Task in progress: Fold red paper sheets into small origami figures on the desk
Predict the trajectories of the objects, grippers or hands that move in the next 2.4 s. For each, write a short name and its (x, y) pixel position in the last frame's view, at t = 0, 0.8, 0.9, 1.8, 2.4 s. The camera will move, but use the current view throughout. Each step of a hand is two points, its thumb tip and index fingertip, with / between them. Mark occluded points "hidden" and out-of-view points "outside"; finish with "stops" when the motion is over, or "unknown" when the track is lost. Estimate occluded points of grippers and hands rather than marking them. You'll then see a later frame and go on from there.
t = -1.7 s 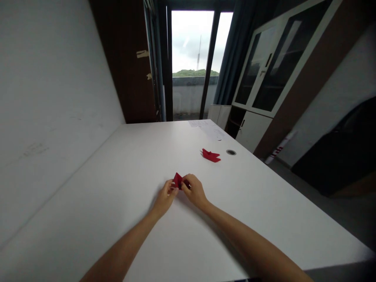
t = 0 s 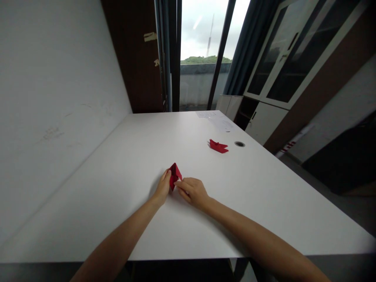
red origami paper: (175, 175) (173, 176) (172, 175) (170, 171) (178, 182)
right hand: (179, 187)/(175, 185) (178, 185)/(178, 186) (178, 189)/(176, 188) (184, 178)/(184, 183) (182, 179)/(180, 179)

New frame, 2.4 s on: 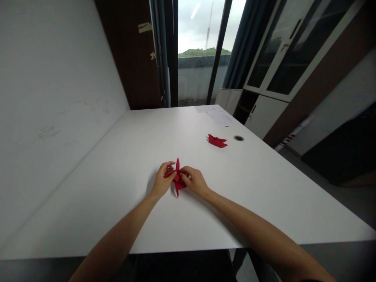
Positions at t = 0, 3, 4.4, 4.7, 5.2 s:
red origami paper: (177, 178) hidden (129, 162) stops
red origami paper: (217, 143) (217, 143) (176, 164) (177, 166) (171, 170)
right hand: (181, 174)/(179, 175) (193, 164)/(195, 167) (184, 169)/(183, 170) (185, 170)/(182, 170) (183, 173)/(182, 174)

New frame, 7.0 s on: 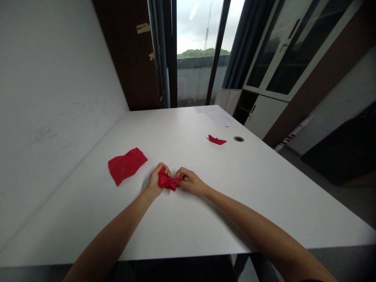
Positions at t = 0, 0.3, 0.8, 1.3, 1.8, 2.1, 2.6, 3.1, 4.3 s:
red origami paper: (168, 181) (169, 180) (177, 182) (176, 176) (174, 172) (174, 172) (178, 172) (178, 170) (176, 163)
left hand: (164, 164)/(163, 171) (163, 165)/(163, 170) (178, 176)/(179, 176) (174, 171)/(174, 168) (169, 168)/(166, 168) (169, 169)/(168, 166) (175, 171)/(173, 171) (163, 166)/(162, 167) (156, 164)/(156, 165)
right hand: (179, 182)/(178, 180) (178, 177)/(178, 178) (180, 171)/(182, 175) (185, 168)/(186, 168) (183, 172)/(182, 171) (186, 170)/(184, 170) (187, 168)/(187, 171) (193, 162)/(194, 165) (201, 159)/(203, 161)

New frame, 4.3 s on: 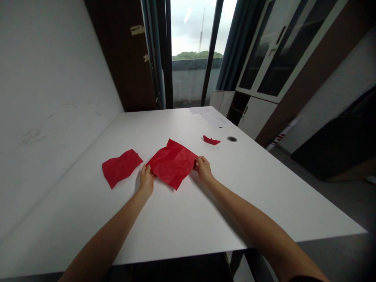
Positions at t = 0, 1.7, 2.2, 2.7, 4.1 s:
red origami paper: (172, 164) (178, 174) (180, 171) hidden (120, 164)
red origami paper: (211, 141) (211, 141) (211, 141) (211, 141) (190, 146)
left hand: (152, 165)/(152, 166) (155, 164)/(157, 168) (165, 168)/(166, 167) unknown
right hand: (196, 159)/(199, 161) (192, 158)/(192, 162) (195, 156)/(195, 160) (194, 157)/(194, 160) (196, 155)/(195, 154)

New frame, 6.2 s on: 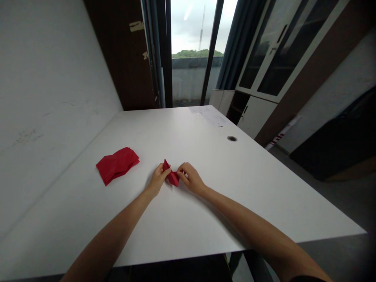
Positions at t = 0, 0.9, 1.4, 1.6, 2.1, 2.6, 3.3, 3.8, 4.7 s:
red origami paper: (172, 175) (174, 181) (177, 177) (175, 177) (176, 169) (181, 169) (189, 167) (188, 168) (178, 172)
left hand: (171, 169)/(170, 167) (173, 171)/(173, 163) (175, 173)/(176, 166) (175, 173)/(177, 170) (172, 170)/(172, 172) (174, 172)/(173, 172) (181, 181)/(184, 181) (178, 178)/(182, 180) (177, 172)/(178, 170)
right hand: (179, 172)/(179, 174) (177, 175)/(173, 171) (179, 174)/(177, 173) (179, 172)/(178, 173) (184, 164)/(185, 168) (185, 164)/(186, 167) (192, 159)/(194, 163) (192, 158)/(195, 162) (186, 162)/(186, 164)

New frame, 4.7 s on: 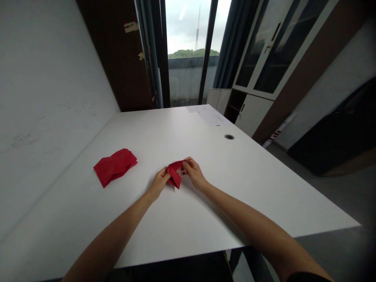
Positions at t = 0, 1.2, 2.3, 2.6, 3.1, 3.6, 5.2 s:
left hand: (175, 172)/(176, 170) (170, 170)/(171, 170) (160, 163)/(163, 163) (158, 163)/(160, 162) (166, 167)/(164, 168) (165, 167)/(163, 169) (153, 162)/(156, 162)
right hand: (184, 162)/(183, 164) (179, 171)/(177, 172) (185, 161)/(186, 164) (185, 162)/(186, 165) (186, 162)/(188, 164) (184, 163)/(185, 167) (195, 156)/(198, 159)

